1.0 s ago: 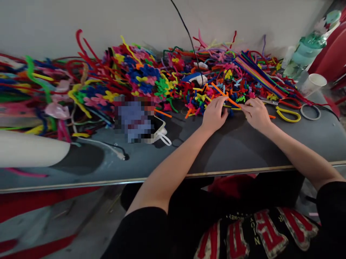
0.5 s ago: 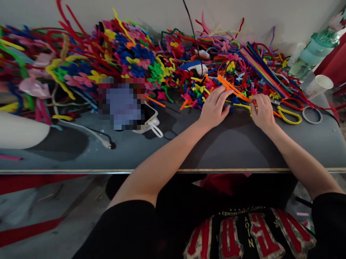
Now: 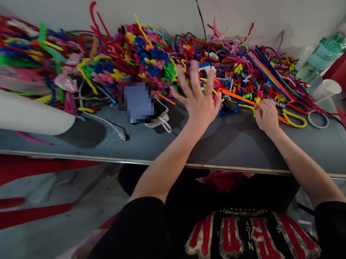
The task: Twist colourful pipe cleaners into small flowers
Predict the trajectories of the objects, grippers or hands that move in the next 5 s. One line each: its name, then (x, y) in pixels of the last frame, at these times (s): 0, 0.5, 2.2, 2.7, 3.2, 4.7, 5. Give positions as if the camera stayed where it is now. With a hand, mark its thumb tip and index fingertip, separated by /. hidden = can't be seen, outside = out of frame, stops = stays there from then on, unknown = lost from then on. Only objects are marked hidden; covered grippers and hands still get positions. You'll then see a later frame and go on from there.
orange pipe cleaner: (254, 105) (255, 106) (265, 122) (265, 121) (266, 122) (266, 119) (262, 120)
left hand: (224, 99)/(213, 73) (192, 73)/(162, 56) (201, 86)/(188, 78) unknown
right hand: (259, 107)/(255, 110) (259, 107)/(255, 110) (244, 113)/(239, 112) (244, 113)/(239, 112) (245, 112)/(240, 111) (251, 106)/(249, 106) (247, 107)/(245, 109)

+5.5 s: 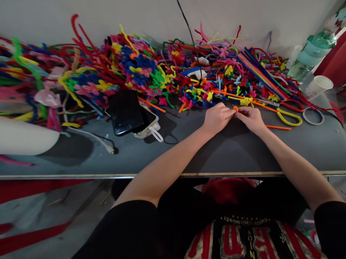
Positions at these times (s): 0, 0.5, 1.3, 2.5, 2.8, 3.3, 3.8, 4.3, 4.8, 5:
orange pipe cleaner: (254, 122) (255, 119) (253, 122) (251, 120) (252, 117) (246, 115) (246, 107) (240, 110) (237, 108) (239, 106)
left hand: (235, 111)/(237, 112) (232, 107)/(236, 104) (234, 116)/(233, 118) (234, 111)/(232, 118) (235, 107)/(236, 106) (230, 103)/(229, 107) (236, 112)/(235, 115) (238, 109)/(235, 112) (235, 106)/(235, 109) (232, 104)/(235, 102)
right hand: (235, 113)/(233, 113) (236, 111)/(238, 115) (235, 120)/(236, 122) (236, 117)/(239, 120) (237, 110)/(239, 115) (237, 112)/(234, 111) (242, 105)/(243, 106) (238, 106)/(236, 109) (236, 108)/(235, 109) (237, 108)/(237, 112)

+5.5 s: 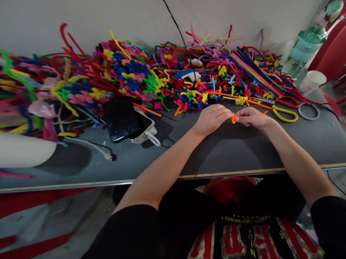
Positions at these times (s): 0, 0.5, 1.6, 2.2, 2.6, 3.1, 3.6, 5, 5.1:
orange pipe cleaner: (235, 118) (235, 123) (234, 116) (232, 113) (229, 115) (229, 116) (229, 115) (233, 111) (232, 111)
left hand: (230, 117)/(234, 116) (232, 119)/(232, 119) (228, 115)/(229, 116) (230, 114)/(232, 111) (228, 115)/(229, 111) (229, 114)/(230, 113) (230, 111)/(230, 112) stops
right hand: (234, 120)/(235, 122) (233, 125)/(233, 126) (230, 117)/(229, 117) (231, 115)/(230, 114) (229, 116)/(229, 117) (228, 117)/(229, 118) (228, 116)/(229, 117) (232, 111)/(231, 111) (232, 111)/(231, 111)

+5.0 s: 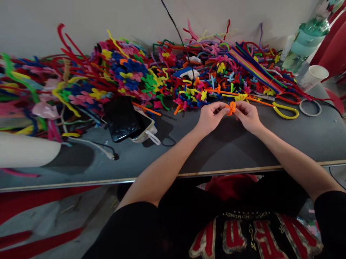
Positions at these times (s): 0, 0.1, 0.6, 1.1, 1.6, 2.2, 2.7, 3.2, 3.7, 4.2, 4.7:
orange pipe cleaner: (232, 109) (232, 108) (230, 108) (231, 112) (232, 117) (230, 119) (228, 114) (230, 116) (229, 114) (231, 115) (233, 113)
left hand: (231, 108)/(230, 111) (230, 107)/(229, 110) (230, 106)/(228, 108) (226, 109)/(233, 104) (227, 114)/(230, 113) (230, 116)/(229, 117) (226, 110)/(228, 111) (228, 113)/(228, 112) (227, 111)/(227, 116) (232, 115)/(232, 113) (232, 113)/(231, 113)
right hand: (232, 109)/(230, 108) (232, 109)/(230, 109) (232, 111)/(228, 111) (230, 112)/(231, 117) (232, 116)/(234, 122) (229, 118)/(230, 121) (230, 114)/(228, 116) (229, 115)/(229, 118) (232, 114)/(229, 115) (232, 114)/(230, 116) (242, 104)/(239, 102)

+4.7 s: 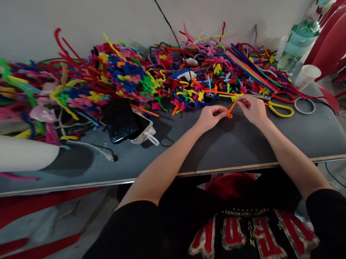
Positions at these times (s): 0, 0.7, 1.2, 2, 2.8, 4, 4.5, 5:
orange pipe cleaner: (230, 113) (228, 108) (229, 119) (230, 116) (228, 115) (225, 110) (230, 122) (228, 113)
left hand: (229, 112)/(228, 113) (229, 110)/(226, 110) (224, 112)/(230, 112) (226, 115)/(225, 117) (226, 111)/(227, 113) (223, 106)/(222, 109) (232, 120)/(229, 121) (226, 111)/(225, 111)
right hand: (238, 103)/(236, 102) (229, 112)/(227, 112) (228, 119)/(230, 120) (231, 119)/(230, 118) (228, 116)/(230, 117) (236, 108)/(230, 107) (227, 110)/(227, 110) (229, 111)/(225, 111)

